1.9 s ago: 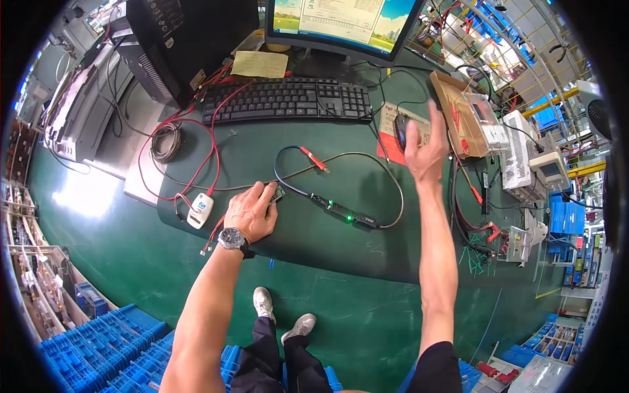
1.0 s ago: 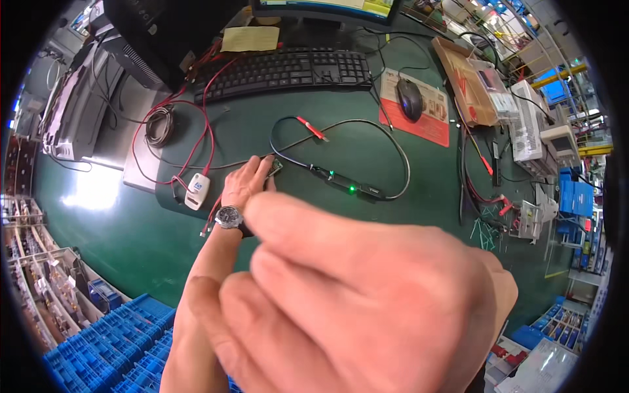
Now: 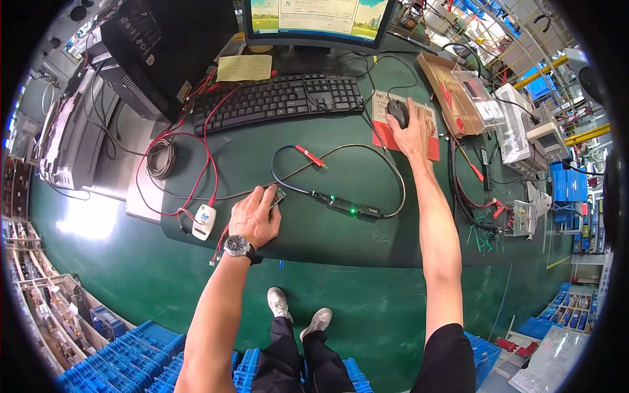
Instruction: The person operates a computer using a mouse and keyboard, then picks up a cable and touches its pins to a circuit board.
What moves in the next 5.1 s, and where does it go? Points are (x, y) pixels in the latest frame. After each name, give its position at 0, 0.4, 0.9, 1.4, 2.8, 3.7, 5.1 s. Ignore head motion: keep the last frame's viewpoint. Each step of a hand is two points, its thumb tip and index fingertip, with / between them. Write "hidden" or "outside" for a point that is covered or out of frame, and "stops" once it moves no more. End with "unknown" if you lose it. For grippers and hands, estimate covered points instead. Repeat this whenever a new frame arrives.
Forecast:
programming cable with red pin connector: (310, 156) (310, 156) (310, 156) (310, 156) (310, 156) (315, 160) (284, 202)
small green circuit board: (277, 197) (279, 198) (279, 198) (279, 198) hidden (276, 195) (300, 225)
right hand: (390, 115)/(412, 98) (389, 119)/(398, 102) (388, 119)/(397, 104) (388, 120)/(397, 103) (394, 118)/(399, 103) (312, 146)/(325, 150) (316, 208)/(318, 209)

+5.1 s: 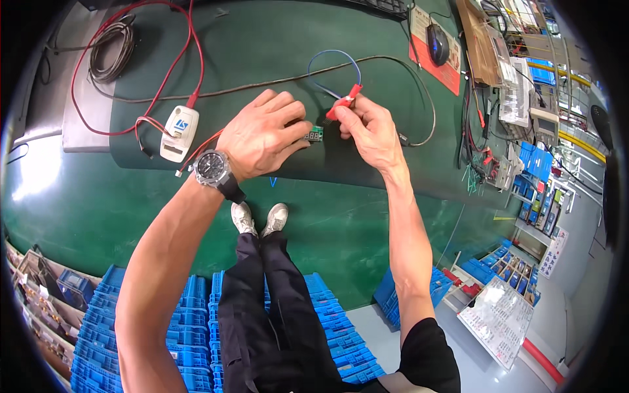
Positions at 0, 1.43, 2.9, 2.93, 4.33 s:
programming cable with red pin connector: (344, 103) (313, 103) (297, 103) stops
left hand: (300, 144)/(307, 128) (290, 139)/(297, 125) (306, 114)/(306, 107) (306, 115)/(306, 108) (307, 116)/(310, 105)
right hand: (332, 113)/(330, 115) (313, 116)/(317, 113) (309, 155)/(315, 136) (306, 157)/(312, 138) (301, 156)/(307, 135)

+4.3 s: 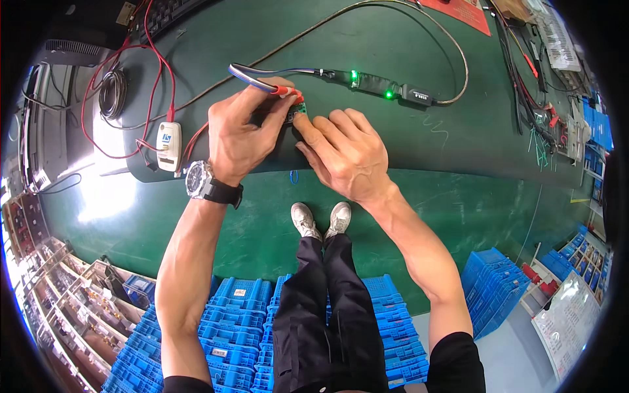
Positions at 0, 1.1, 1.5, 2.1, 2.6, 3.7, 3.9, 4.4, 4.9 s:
programming cable with red pin connector: (286, 92) (294, 91) (289, 92) (280, 107) (295, 107) stops
left hand: (290, 98)/(288, 85) (293, 97)/(294, 88) (289, 98)/(288, 88) (283, 108)/(288, 103) (293, 113)/(299, 103) (294, 112)/(299, 105) stops
right hand: (306, 144)/(300, 119) (305, 145)/(298, 120) (303, 146)/(296, 120) (398, 77)/(395, 57) outside outside stops

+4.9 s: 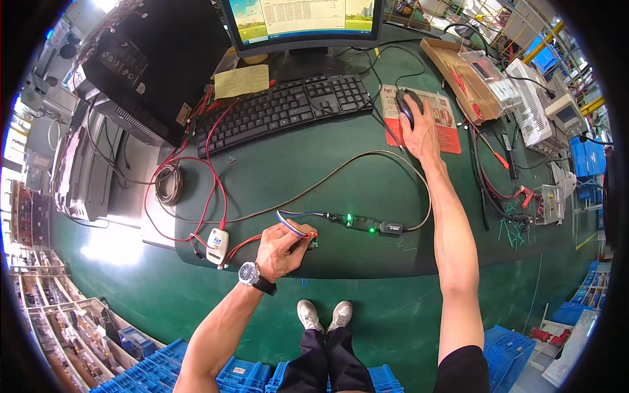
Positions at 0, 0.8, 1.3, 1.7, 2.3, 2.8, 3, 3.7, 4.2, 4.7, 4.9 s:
programming cable with red pin connector: (308, 235) (307, 234) (307, 235) (306, 235) (307, 233) (301, 227) (298, 227) (295, 226) (300, 236) stops
left hand: (307, 237)/(311, 234) (303, 237)/(309, 233) (303, 237)/(309, 233) (303, 237)/(310, 233) (305, 232)/(309, 232) (303, 229)/(305, 225) (301, 229)/(302, 224) (298, 230)/(297, 225) (301, 234)/(303, 233) (302, 236)/(307, 232) (302, 235)/(308, 232)

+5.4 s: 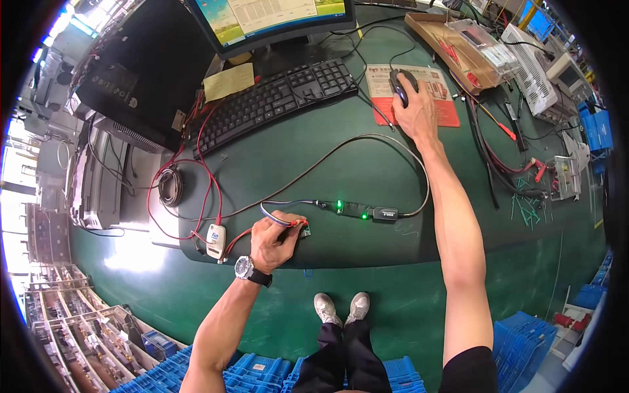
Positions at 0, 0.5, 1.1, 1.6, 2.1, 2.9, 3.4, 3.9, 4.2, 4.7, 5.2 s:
right hand: (397, 96)/(400, 74) (399, 98)/(402, 76) (400, 98)/(403, 77) (399, 97)/(401, 75) (397, 95)/(399, 75) (397, 96)/(398, 75) (398, 94)/(399, 74) (397, 96)/(402, 74) (393, 94)/(406, 72) (393, 93)/(407, 72) (400, 79)/(414, 65)

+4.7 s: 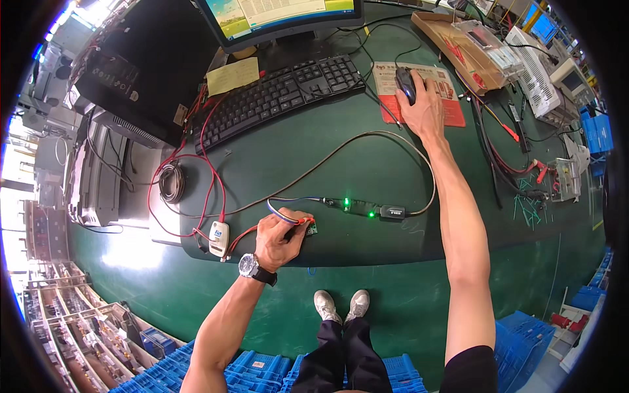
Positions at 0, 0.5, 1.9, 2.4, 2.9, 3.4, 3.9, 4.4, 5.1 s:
right hand: (399, 90)/(413, 70) (407, 76)/(421, 63) (418, 72)/(424, 64) (416, 73)/(423, 65) (415, 73)/(424, 65) (413, 74)/(425, 67) stops

